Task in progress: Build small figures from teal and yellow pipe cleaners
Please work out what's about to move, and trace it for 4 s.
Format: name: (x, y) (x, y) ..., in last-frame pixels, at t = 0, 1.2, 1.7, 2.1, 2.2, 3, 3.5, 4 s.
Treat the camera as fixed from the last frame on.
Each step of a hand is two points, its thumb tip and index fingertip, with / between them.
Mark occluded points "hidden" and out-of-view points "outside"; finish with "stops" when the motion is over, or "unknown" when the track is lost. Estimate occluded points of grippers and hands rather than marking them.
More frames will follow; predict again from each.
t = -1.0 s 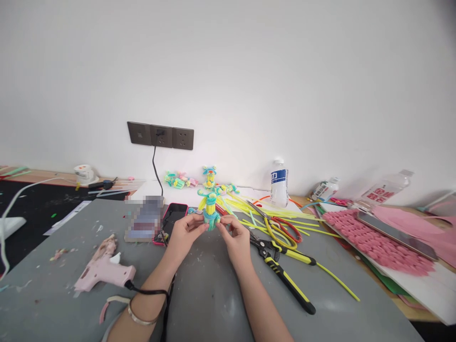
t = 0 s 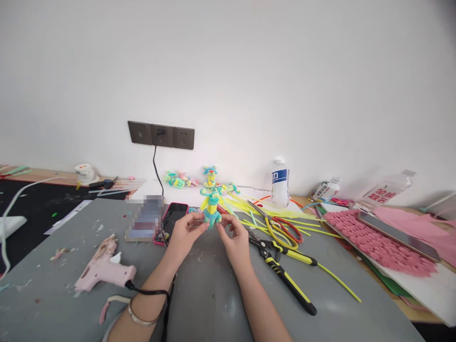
teal and yellow pipe cleaner figure: (212, 208) (214, 208) (217, 206) (216, 206) (215, 206) (208, 201) (209, 202) (210, 194)
pink hot glue gun: (103, 268) (103, 268) (103, 268) (103, 268) (103, 268) (103, 268) (96, 266) (202, 221)
left hand: (210, 225)/(206, 221) (209, 223)/(208, 220) (213, 227)/(212, 216) (213, 227)/(212, 215) (214, 227)/(212, 216) (205, 218)/(202, 211) stops
right hand: (219, 224)/(218, 220) (219, 222)/(218, 219) (221, 220)/(221, 219) (220, 220)/(220, 218) (220, 220)/(219, 217) (97, 298)/(103, 276) (104, 288)/(108, 249) (198, 237)/(191, 244)

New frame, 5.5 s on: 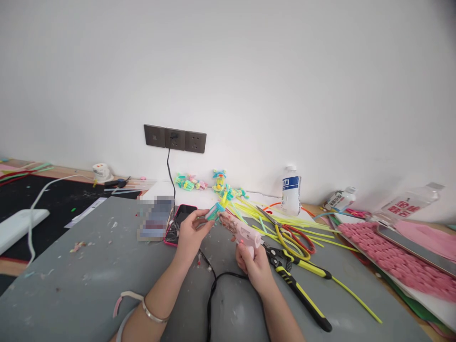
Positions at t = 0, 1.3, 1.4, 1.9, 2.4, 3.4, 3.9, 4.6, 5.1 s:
teal and yellow pipe cleaner figure: (219, 205) (219, 206) (219, 206) (219, 205) (219, 205) (219, 204) (215, 202) (217, 202) (211, 199)
pink hot glue gun: (243, 234) (243, 234) (248, 233) (243, 234) (244, 234) (242, 234) (243, 233) (95, 258) (108, 268)
right hand: (238, 243)/(230, 242) (238, 244)/(232, 245) (241, 242)/(234, 243) (238, 243)/(233, 247) (238, 244)/(235, 249) (236, 244)/(233, 251) (239, 242)/(238, 235) (106, 284)/(115, 237) (123, 288)/(135, 269)

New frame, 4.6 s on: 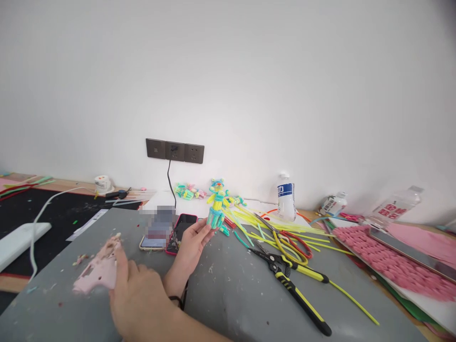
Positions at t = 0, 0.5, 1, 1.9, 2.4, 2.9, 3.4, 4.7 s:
teal and yellow pipe cleaner figure: (217, 210) (210, 207) (205, 205) (206, 208) (211, 212) (217, 213) stops
small teal pipe cleaner piece: (224, 231) (224, 231) (225, 231) (232, 218) (227, 224) (221, 224) stops
pink hot glue gun: (100, 270) (111, 280) stops
left hand: (212, 225)/(211, 221) (209, 223)/(206, 217) (207, 221)/(203, 215) (211, 224)/(205, 221) (214, 227)/(207, 224) (218, 233)/(206, 229) stops
right hand: (110, 296)/(120, 248) (128, 297)/(139, 279) (224, 231)/(222, 229) (234, 218)/(234, 218) (231, 221)/(231, 222) (224, 224)/(225, 224) stops

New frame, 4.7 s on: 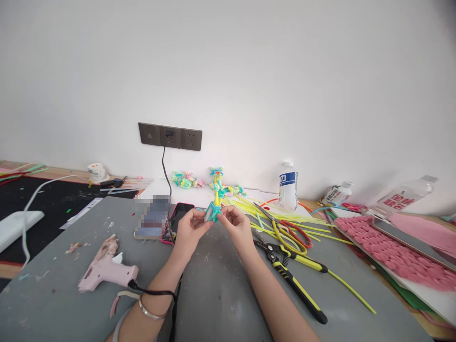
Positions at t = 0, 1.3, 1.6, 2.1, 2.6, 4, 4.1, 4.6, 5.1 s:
teal and yellow pipe cleaner figure: (215, 203) (215, 201) (215, 201) (216, 203) (214, 205) (246, 200) (246, 201) (243, 200) (234, 200)
left hand: (214, 222)/(205, 219) (213, 218)/(211, 211) (215, 219)/(209, 214) (218, 223)/(211, 217) (218, 223)/(210, 219) (210, 214)/(207, 213) (208, 213)/(207, 214) (208, 212)/(210, 211) (218, 223)/(217, 222)
right hand: (217, 213)/(221, 216) (217, 216)/(221, 208) (214, 218)/(219, 209) (214, 220)/(217, 209) (215, 220)/(217, 211) (253, 206)/(232, 208) (254, 205)/(232, 208) (251, 205)/(230, 208) (238, 204)/(225, 205)

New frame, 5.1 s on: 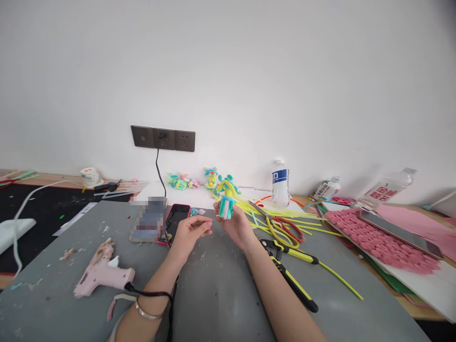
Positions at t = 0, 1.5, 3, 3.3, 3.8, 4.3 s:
teal and yellow pipe cleaner figure: (227, 199) (221, 200) (215, 203) stops
right hand: (231, 203)/(219, 204) (225, 206)/(219, 207) (216, 210)/(213, 209) stops

